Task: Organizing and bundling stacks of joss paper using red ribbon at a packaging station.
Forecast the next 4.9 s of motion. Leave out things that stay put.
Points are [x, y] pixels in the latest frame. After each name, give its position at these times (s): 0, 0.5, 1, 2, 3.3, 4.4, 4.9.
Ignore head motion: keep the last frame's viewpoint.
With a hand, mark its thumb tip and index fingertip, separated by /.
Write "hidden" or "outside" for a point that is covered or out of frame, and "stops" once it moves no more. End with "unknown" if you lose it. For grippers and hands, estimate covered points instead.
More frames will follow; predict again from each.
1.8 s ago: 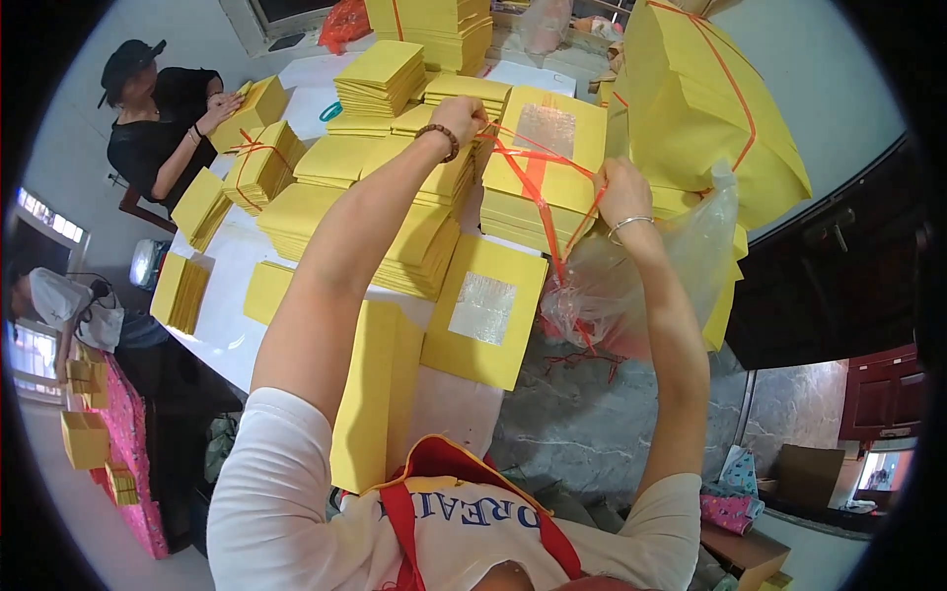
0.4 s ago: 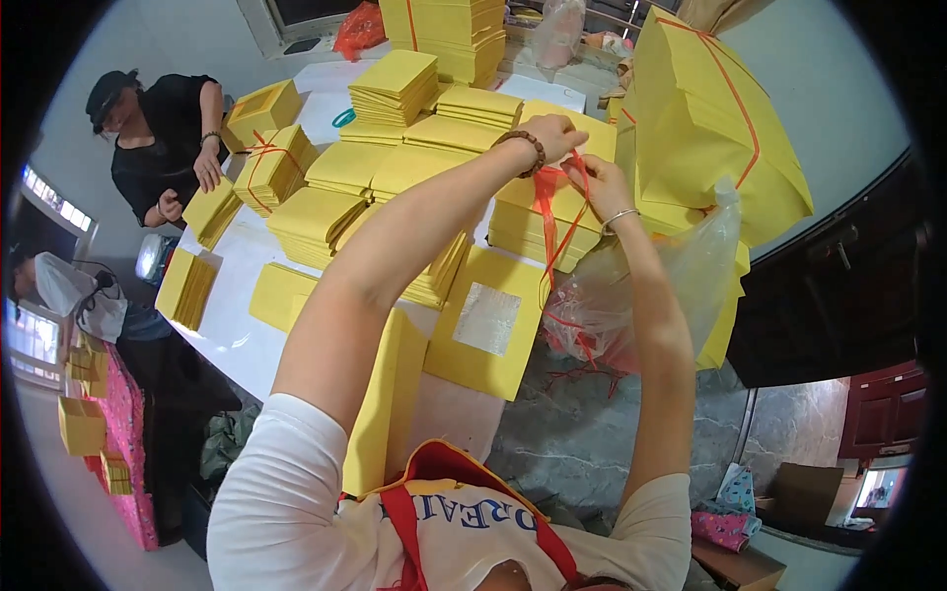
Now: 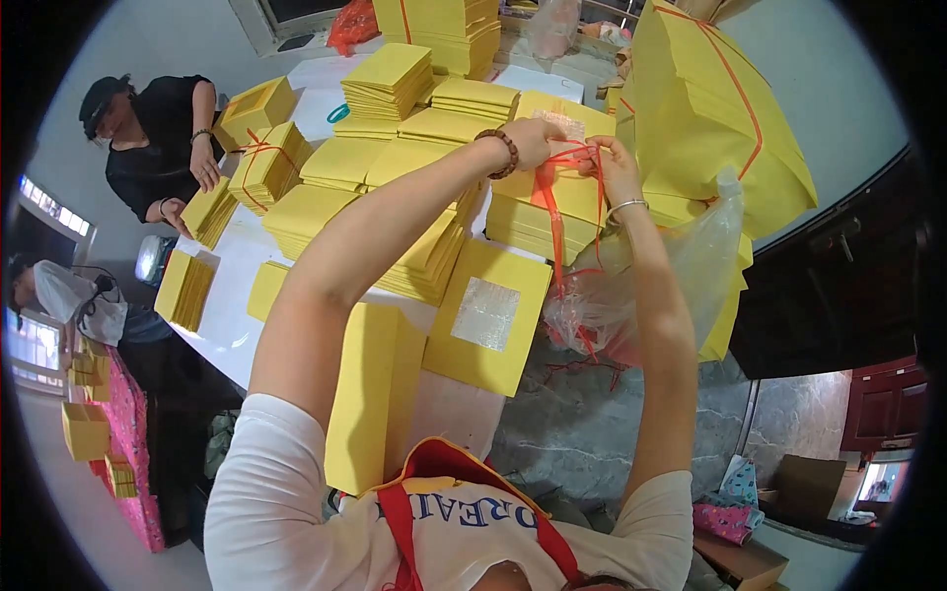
red ribbon: [559, 165] [565, 170] [553, 185] [556, 169] [548, 266] stops
tall stack of yellow joss paper: [370, 392] [370, 392] [370, 392] [370, 392] [391, 392] [374, 382] [342, 393]
left hand: [543, 148]/[560, 141] [533, 198]/[547, 207] [582, 147]/[592, 146] [541, 118]/[536, 107] [323, 349]/[354, 343] [292, 324]/[304, 302] [283, 336]/[305, 307]
right hand: [590, 146]/[584, 141] [581, 152]/[583, 149] [586, 160]/[585, 153] [596, 203]/[595, 177] unknown

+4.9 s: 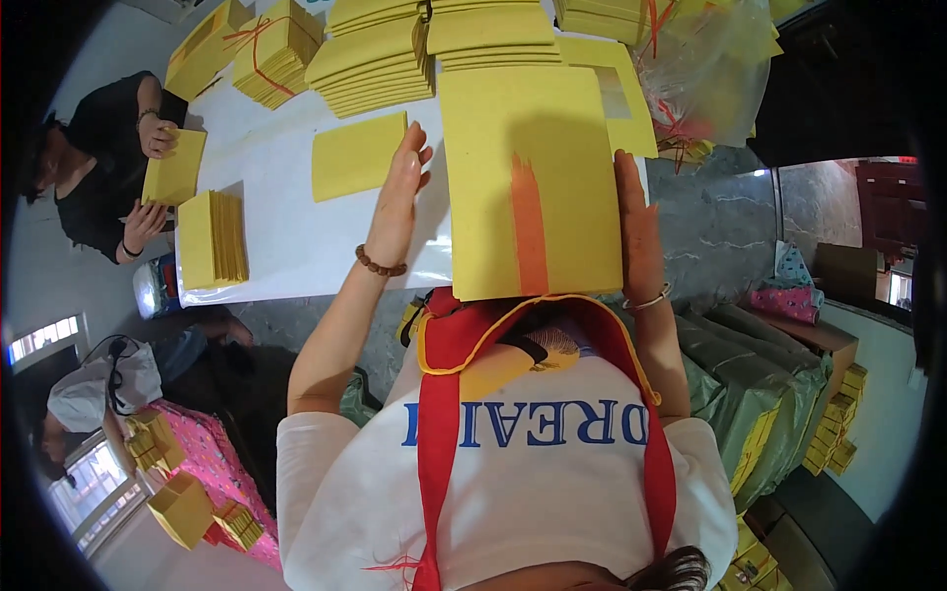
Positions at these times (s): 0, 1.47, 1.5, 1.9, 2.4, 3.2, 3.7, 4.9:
tall stack of yellow joss paper: [531, 183] [542, 193] [541, 192] [537, 193] [551, 192] [553, 192] [556, 188] [543, 186]
left hand: [413, 162]/[416, 129] [541, 143]/[545, 143] [540, 143]/[543, 143] [520, 143]/[532, 148] [503, 133]/[514, 138] [501, 132]/[513, 136] [495, 133]/[506, 136] [557, 148]/[548, 129]
right hand: [641, 198]/[625, 156] [539, 256]/[560, 169] [537, 256]/[558, 168] [584, 224]/[582, 164] [658, 187]/[626, 145] [663, 176]/[641, 130] [612, 192]/[628, 134] [600, 170]/[567, 145]

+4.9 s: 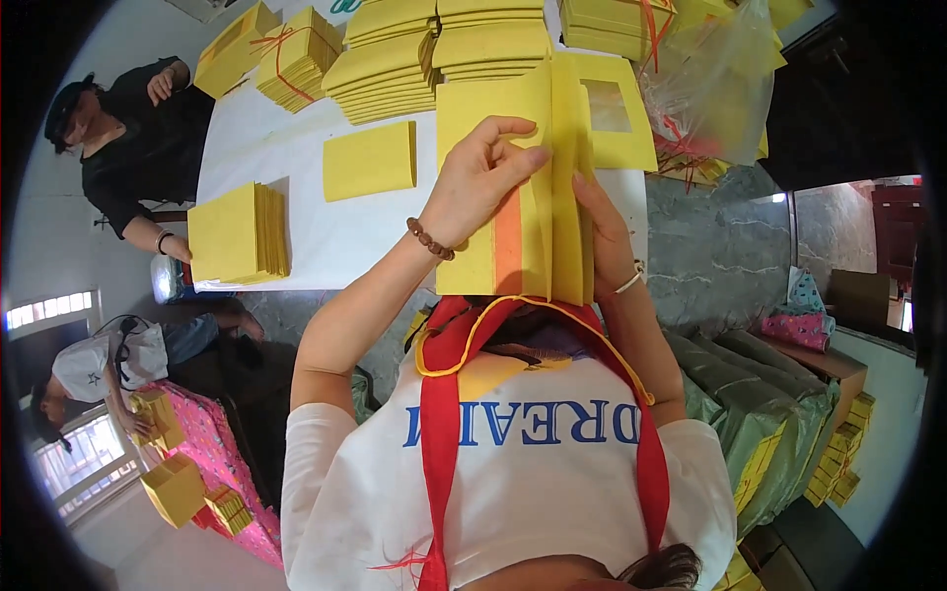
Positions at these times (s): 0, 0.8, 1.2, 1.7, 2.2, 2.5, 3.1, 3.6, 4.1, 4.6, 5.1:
left hand: [537, 153]/[533, 136] [553, 163]/[537, 138] [548, 161]/[536, 140] [523, 156]/[522, 145] [551, 159]/[548, 144] [552, 161]/[546, 143] [533, 156]/[534, 153] [539, 160]/[548, 139] [553, 162]/[549, 146] [527, 154]/[524, 151] [542, 170]/[530, 110]
right hand: [578, 174]/[550, 152] [566, 184]/[550, 149] [576, 183]/[551, 152] [571, 181]/[546, 152] [563, 187]/[549, 149] [566, 187]/[551, 150] [567, 185]/[548, 149] [565, 188]/[550, 150] [564, 184]/[550, 147] [570, 190]/[550, 148] [550, 203]/[551, 143]

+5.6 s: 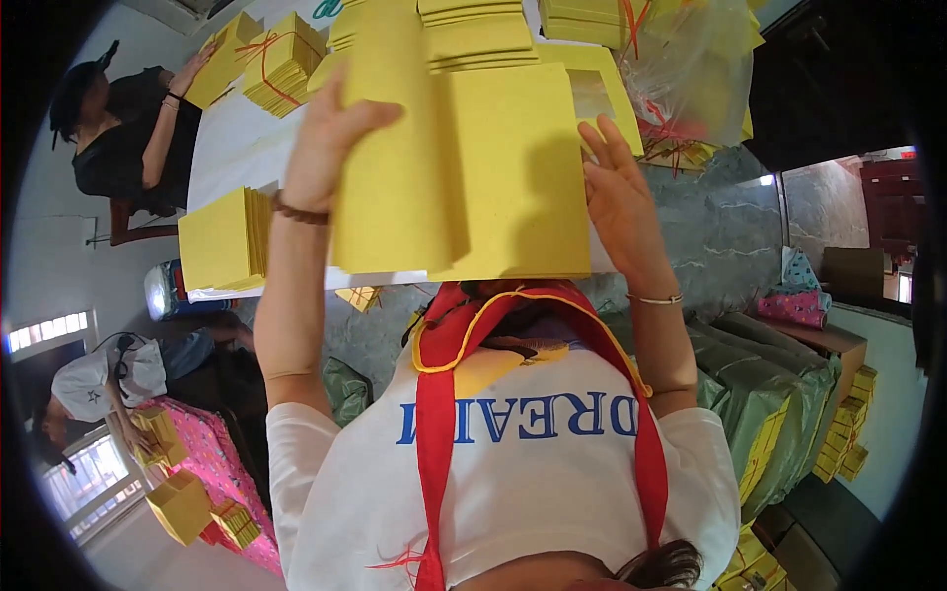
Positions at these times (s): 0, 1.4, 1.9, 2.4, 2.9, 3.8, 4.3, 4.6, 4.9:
sheaf of yellow joss paper with orange stripe: [388, 155] [639, 229] [640, 223] stops
left hand: [396, 107]/[395, 62] [587, 121]/[597, 105] [593, 118]/[598, 109] [507, 162]/[519, 135] [501, 196]/[514, 167] [531, 160]/[524, 149] [536, 160]/[530, 153] [535, 159]/[529, 155] [504, 150]/[503, 154]
right hand: [591, 166]/[592, 118] [657, 233]/[649, 224] [646, 219]/[645, 206] [641, 202]/[636, 184] [573, 231]/[589, 179] [534, 238]/[540, 172] [606, 184]/[558, 164] [613, 184]/[565, 164] [634, 187]/[596, 162]

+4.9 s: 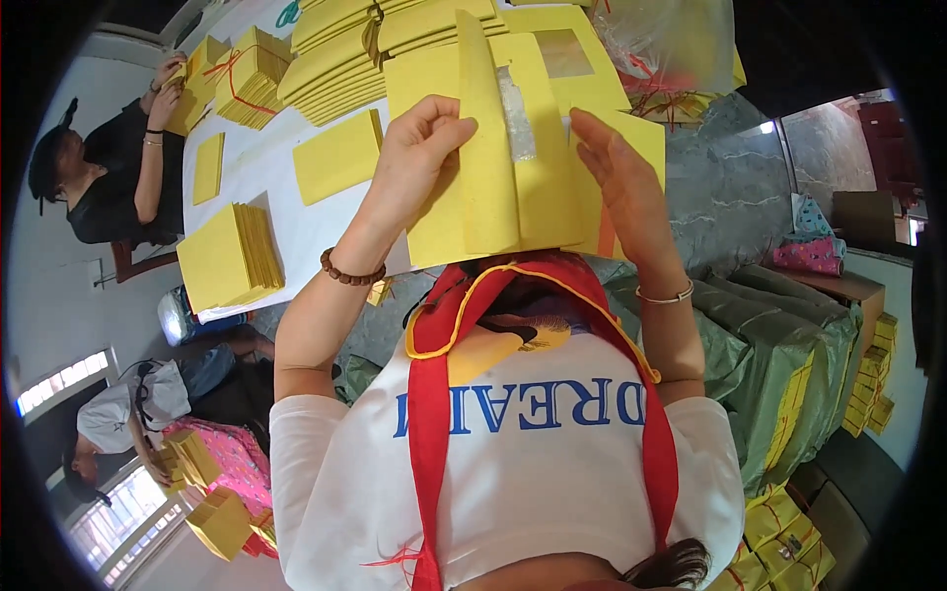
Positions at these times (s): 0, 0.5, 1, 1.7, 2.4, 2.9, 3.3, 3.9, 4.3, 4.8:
left hand: [471, 120]/[472, 125] [459, 103]/[463, 106] [434, 96]/[447, 103] [457, 104]/[469, 110] [486, 107]/[485, 112] [484, 112]/[480, 119] [489, 109]/[486, 121] [482, 109]/[492, 118] [483, 105]/[481, 99] [486, 116]/[503, 86]
right hand: [614, 138]/[571, 119] [573, 126]/[526, 113] [563, 125]/[521, 111] [545, 118]/[501, 112] [545, 118]/[501, 119] [548, 121]/[503, 121] [547, 125]/[501, 125] [548, 125]/[505, 125] [513, 149]/[499, 115] [494, 169]/[503, 98]

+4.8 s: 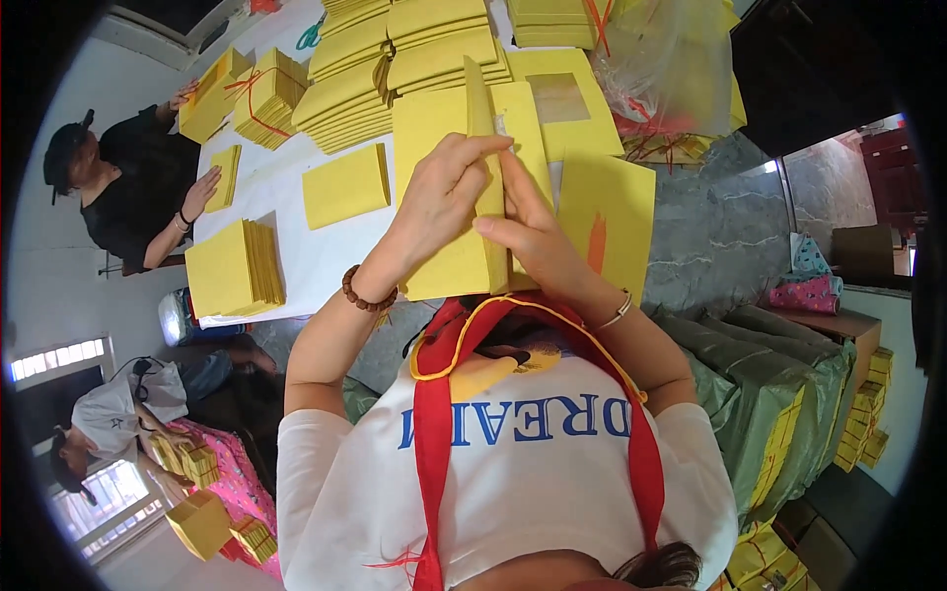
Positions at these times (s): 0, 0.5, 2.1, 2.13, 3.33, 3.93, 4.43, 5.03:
left hand: [479, 166]/[497, 137] [473, 182]/[488, 163] stops
right hand: [481, 219]/[497, 148] [608, 122]/[603, 100] [591, 112]/[597, 94] [590, 113]/[595, 97] [572, 125]/[583, 101] [570, 126]/[568, 109] [587, 115]/[580, 100] [586, 118]/[576, 96]

